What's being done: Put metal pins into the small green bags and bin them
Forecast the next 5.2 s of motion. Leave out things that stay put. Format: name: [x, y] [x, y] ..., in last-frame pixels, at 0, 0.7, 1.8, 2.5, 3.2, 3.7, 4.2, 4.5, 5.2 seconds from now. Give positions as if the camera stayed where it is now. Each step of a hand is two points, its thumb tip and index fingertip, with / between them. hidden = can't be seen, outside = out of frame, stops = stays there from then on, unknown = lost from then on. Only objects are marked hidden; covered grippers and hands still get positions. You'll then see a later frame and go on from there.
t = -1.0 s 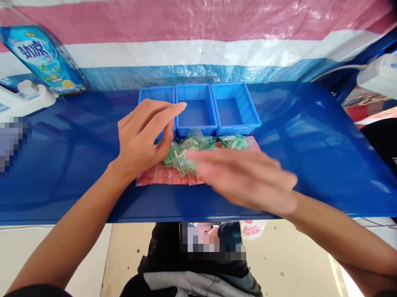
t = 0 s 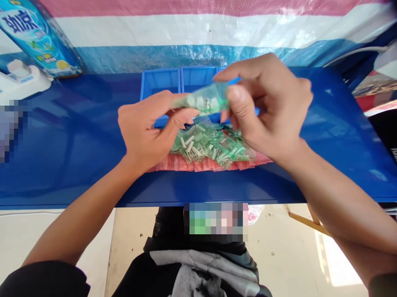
small green bag of metal pins: [205, 100] [212, 114] [235, 105] hidden hidden hidden hidden hidden [234, 105]
small green bag of metal pins: hidden hidden hidden hidden [224, 134] [223, 125] [216, 98] [217, 102] [256, 70]
left hand: [197, 108]/[207, 107] [192, 115]/[221, 104] [191, 118]/[192, 111] [190, 122]/[197, 121] [188, 119]/[199, 111] [203, 125]/[221, 101] [207, 118]/[204, 131] [195, 116]/[219, 86] [193, 101]/[194, 113]
right hand: [226, 94]/[215, 84] [229, 119]/[223, 93] [237, 99]/[234, 99] [226, 120]/[214, 121] [219, 121]/[208, 124] [237, 102]/[238, 94] [236, 118]/[223, 105] [239, 102]/[231, 92] [268, 71]/[274, 74]

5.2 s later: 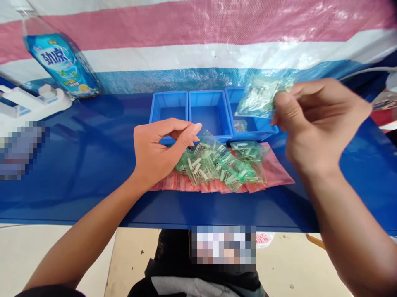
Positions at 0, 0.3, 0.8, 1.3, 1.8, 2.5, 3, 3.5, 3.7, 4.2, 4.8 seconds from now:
small green bag of metal pins: [262, 97] [257, 88] [244, 111] [241, 118] hidden hidden hidden [243, 121] hidden hidden hidden
small green bag of metal pins: [195, 168] [195, 168] [195, 168] [195, 168] [195, 168] [195, 168] [195, 168] [204, 160] [215, 139] [227, 129] [215, 132]
left hand: [200, 126]/[201, 136] [194, 121]/[195, 131] [192, 120]/[191, 132] [191, 119]/[190, 132] [197, 140]/[203, 130] [197, 140]/[200, 140] [197, 143]/[198, 140] [198, 142]/[209, 122] [205, 143]/[217, 119] [205, 138]/[226, 109] [210, 134]/[209, 125]
right hand: [275, 100]/[280, 102] [268, 103]/[273, 88] [248, 107]/[250, 99] [234, 114]/[240, 114] [230, 132]/[220, 130] [212, 163]/[202, 144] [207, 178]/[198, 150] [211, 161]/[198, 155] [222, 148]/[214, 130] [233, 133]/[233, 106] [229, 149]/[227, 131]

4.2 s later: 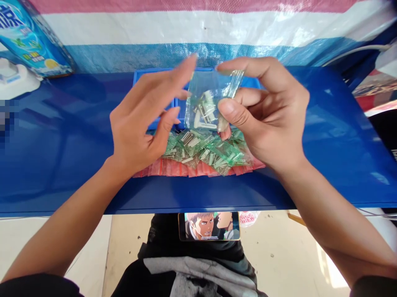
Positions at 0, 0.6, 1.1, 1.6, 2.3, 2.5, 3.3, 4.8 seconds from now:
small green bag of metal pins: [210, 101] [193, 98] [230, 91] [230, 100] [230, 100] [230, 100] hidden hidden
small green bag of metal pins: hidden hidden [190, 138] [190, 138] [200, 147] [202, 120] [208, 102] [233, 98]
left hand: [187, 114]/[205, 69] [192, 110]/[192, 99] [171, 97]/[185, 88] [171, 93]/[184, 90] [179, 109]/[186, 103] [175, 110]/[188, 85] [184, 96]/[180, 70] [182, 102]/[188, 114]
right hand: [218, 108]/[218, 76] [212, 125]/[207, 97] [241, 83]/[240, 73] [229, 100]/[226, 85] [195, 147]/[184, 145] [209, 122]/[194, 118] [219, 106]/[221, 76] [243, 99]/[231, 93]

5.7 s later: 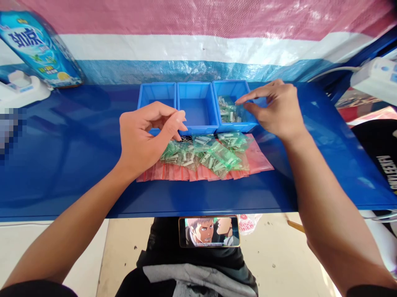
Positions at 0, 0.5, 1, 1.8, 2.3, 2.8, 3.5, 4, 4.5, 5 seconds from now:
small green bag of metal pins: [203, 143] [203, 143] [203, 143] [204, 126] [201, 121] [204, 118] [243, 82] [227, 112] stops
left hand: [185, 113]/[188, 125] [183, 122]/[186, 119] [185, 131]/[191, 128] [190, 133]/[212, 117] [199, 144]/[196, 116] [187, 126]/[198, 90] [177, 105]/[195, 118] [173, 94]/[187, 114] [173, 95]/[185, 115] [175, 98]/[185, 117]
right hand: [246, 101]/[236, 104] [226, 110]/[220, 102] [206, 136]/[201, 130] [220, 113]/[214, 110] [226, 130]/[207, 115] [224, 121]/[222, 93] [256, 88]/[257, 81] [243, 97]/[232, 94] [225, 114]/[230, 121] [201, 159]/[193, 148]

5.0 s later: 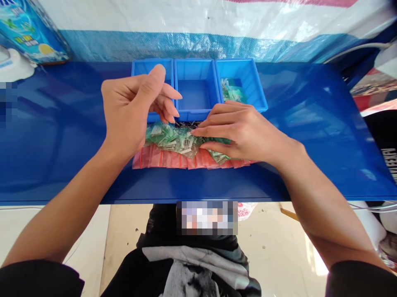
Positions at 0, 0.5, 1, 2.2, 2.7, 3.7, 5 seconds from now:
small green bag of metal pins: [187, 144] [197, 137] [198, 108] [233, 84] [233, 84] [233, 84] hidden
small green bag of metal pins: [220, 153] [220, 153] [220, 153] [220, 153] [220, 153] [215, 124] [198, 87]
left hand: [171, 69]/[183, 95] [178, 83]/[190, 80] [188, 107]/[192, 99] [170, 69]/[187, 107] [172, 75]/[186, 107] [185, 96]/[196, 93] [190, 100]/[186, 104]
right hand: [200, 146]/[192, 135] [208, 125]/[200, 132] [219, 106]/[233, 112] [244, 76]/[240, 83] [228, 97]/[225, 86] [205, 139]/[199, 117] [230, 101]/[224, 85]

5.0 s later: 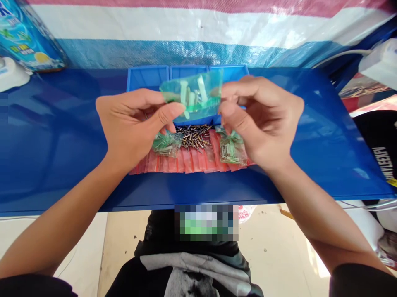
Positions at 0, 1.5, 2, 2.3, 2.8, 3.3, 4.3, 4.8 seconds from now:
small green bag of metal pins: [192, 94] [229, 99] stops
small green bag of metal pins: [233, 149] [233, 149] [233, 149] [223, 135] [193, 90] [187, 99] [201, 119] [236, 80]
left hand: [185, 107]/[182, 110] [175, 98]/[182, 91] [175, 98]/[184, 93] [178, 100]/[183, 95] [193, 128]/[210, 104] [179, 108]/[193, 75] [198, 125]/[208, 102] [178, 112]/[182, 106]
right hand: [223, 107]/[217, 92] [222, 102]/[221, 90] [225, 143]/[218, 132] unknown

